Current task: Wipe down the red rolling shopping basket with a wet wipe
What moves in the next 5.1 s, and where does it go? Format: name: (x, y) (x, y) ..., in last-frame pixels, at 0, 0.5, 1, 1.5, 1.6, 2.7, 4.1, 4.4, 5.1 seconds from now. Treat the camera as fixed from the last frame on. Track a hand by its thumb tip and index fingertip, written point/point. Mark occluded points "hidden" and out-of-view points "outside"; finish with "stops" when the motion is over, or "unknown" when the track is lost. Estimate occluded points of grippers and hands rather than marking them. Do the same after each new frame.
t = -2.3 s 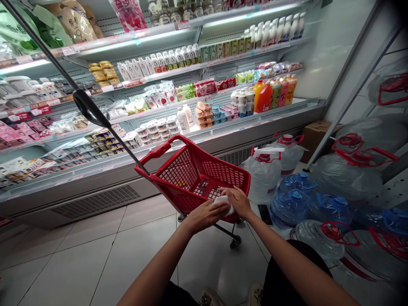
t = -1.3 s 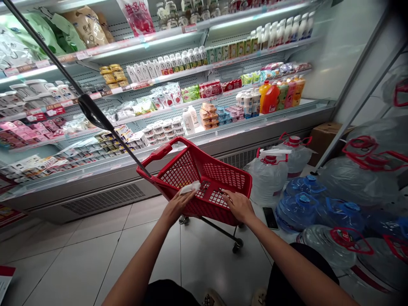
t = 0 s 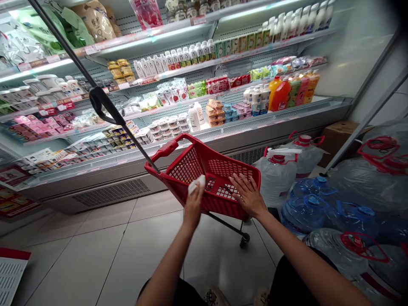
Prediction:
red rolling shopping basket: (205, 180) (208, 179) (205, 178) (201, 184) (201, 184) (210, 176) (219, 176) (217, 176) (219, 179)
white wet wipe: (197, 184) (192, 181) (214, 197) (203, 207) (205, 209) (207, 206) (185, 198) (220, 215) (224, 220)
left hand: (197, 200)/(202, 185) (194, 195)/(197, 180) (211, 213)/(218, 199) (200, 219)/(207, 204) (202, 223)/(210, 207) (207, 225)/(213, 206) (182, 216)/(188, 198) (226, 231)/(229, 211) (218, 216)/(215, 203)
right hand: (233, 193)/(231, 178) (236, 192)/(237, 176) (225, 209)/(228, 190) (226, 226)/(213, 204) (227, 225)/(214, 203) (225, 196)/(223, 181) (222, 209)/(221, 191) (223, 209)/(222, 190) unknown

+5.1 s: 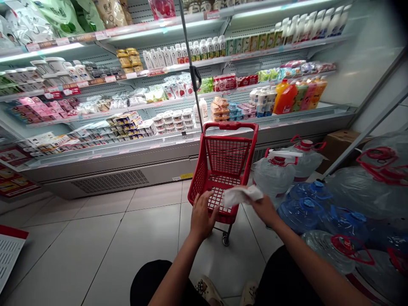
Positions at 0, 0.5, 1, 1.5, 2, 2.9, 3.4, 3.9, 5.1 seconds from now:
red rolling shopping basket: (221, 173) (219, 172) (218, 172) (216, 173) (209, 171) (206, 173) (206, 172) (207, 172) (209, 178)
white wet wipe: (223, 212) (226, 216) (242, 180) (216, 205) (221, 180) (215, 186) (227, 172) (227, 170) (236, 163)
left hand: (218, 208)/(215, 195) (208, 208)/(210, 194) (209, 207)/(210, 196) (203, 203)/(198, 190) (206, 207)/(197, 187) (205, 207)/(198, 191) (204, 207)/(200, 191) (204, 207)/(199, 192) (204, 228)/(199, 197)

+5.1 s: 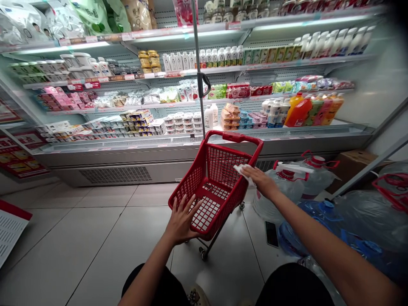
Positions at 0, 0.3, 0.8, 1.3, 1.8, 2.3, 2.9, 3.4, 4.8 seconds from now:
red rolling shopping basket: (215, 184) (216, 181) (218, 178) (220, 176) (222, 178) (226, 177) (229, 181) (233, 185) (226, 179)
white wet wipe: (244, 172) (235, 184) (238, 213) (253, 214) (257, 221) (254, 207) (254, 200) (212, 195) (254, 208)
left hand: (206, 235)/(203, 202) (208, 224)/(204, 194) (223, 223)/(220, 201) (225, 218)/(227, 200) (229, 215)/(229, 191) (233, 205)/(236, 185) (203, 193)/(207, 175) (198, 193)/(205, 176) (229, 196)/(223, 181)
right hand: (252, 178)/(239, 171) (241, 190)/(230, 179) (245, 225)/(231, 214) (250, 224)/(245, 206) (255, 230)/(248, 212) (249, 217)/(251, 199) (247, 206)/(250, 190) (210, 205)/(206, 186) (255, 217)/(252, 200)

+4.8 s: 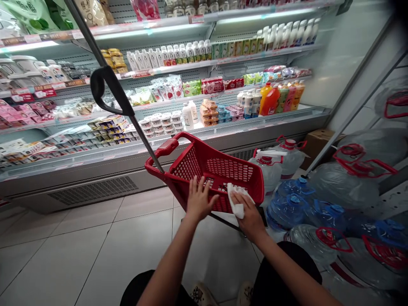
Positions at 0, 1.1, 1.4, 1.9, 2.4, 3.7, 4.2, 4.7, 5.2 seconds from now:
red rolling shopping basket: (208, 177) (198, 178) (196, 177) (191, 178) (188, 182) (191, 185) stops
white wet wipe: (237, 200) (247, 184) (230, 204) (218, 202) (205, 216) (201, 198) (230, 157) (205, 187) (210, 177)
left hand: (214, 193)/(206, 179) (215, 205)/(208, 189) (203, 204)/(199, 189) (195, 211)/(192, 195) (173, 219)/(182, 201) (192, 214)/(184, 196) (186, 216)/(180, 198) (185, 217)/(180, 200) (189, 214)/(183, 197)
right hand: (239, 208)/(234, 192) (255, 190)/(242, 183) (237, 212)/(224, 204) (227, 200)/(213, 200) (211, 224)/(199, 223) (203, 208)/(194, 196) (243, 166)/(230, 155) (222, 192)/(206, 188) (224, 190)/(210, 180)

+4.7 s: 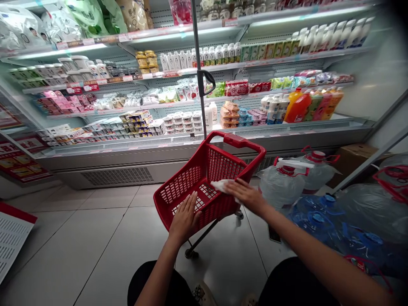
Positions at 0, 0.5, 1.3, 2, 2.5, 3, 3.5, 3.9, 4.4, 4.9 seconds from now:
red rolling shopping basket: (207, 184) (207, 182) (206, 182) (208, 181) (212, 179) (218, 174) (220, 173) (224, 175) (231, 173) (230, 170)
white wet wipe: (222, 186) (228, 177) (212, 197) (209, 209) (230, 201) (218, 209) (218, 211) (247, 212) (231, 213) (224, 193)
left hand: (200, 212)/(197, 194) (204, 209)/(200, 192) (212, 208)/(202, 189) (211, 227)/(200, 194) (206, 219)/(201, 192) (213, 210)/(211, 191) (210, 209)/(209, 192) (214, 216)/(214, 196) (229, 212)/(228, 187) (230, 213)/(230, 195)
right hand: (239, 193)/(224, 187) (241, 192)/(228, 180) (225, 203)/(210, 195) (227, 225)/(208, 214) (248, 216)/(231, 203) (226, 226)/(214, 208) (222, 224)/(215, 205) (248, 230)/(240, 212) (231, 231)/(230, 210) (227, 217)/(229, 197)

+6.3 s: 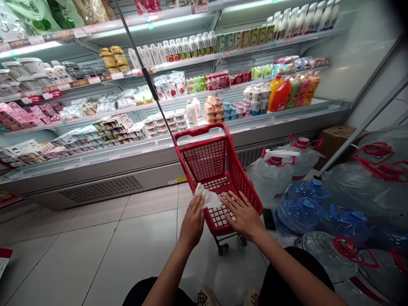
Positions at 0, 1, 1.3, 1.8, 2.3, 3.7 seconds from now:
red rolling shopping basket: (215, 178) (219, 189) (218, 184) (216, 172) (220, 175) (217, 181)
white wet wipe: (208, 198) (206, 196) (233, 230) (218, 190) (200, 175) (207, 189)
left hand: (203, 210)/(205, 195) (201, 209)/(205, 195) (226, 244)/(233, 229) (218, 199)/(221, 195) (187, 183)/(198, 171) (202, 199)/(211, 187)
right hand: (226, 213)/(219, 198) (241, 225)/(229, 205) (243, 216)/(235, 198) (217, 213)/(221, 196) (242, 204)/(245, 190) (213, 198)/(211, 186)

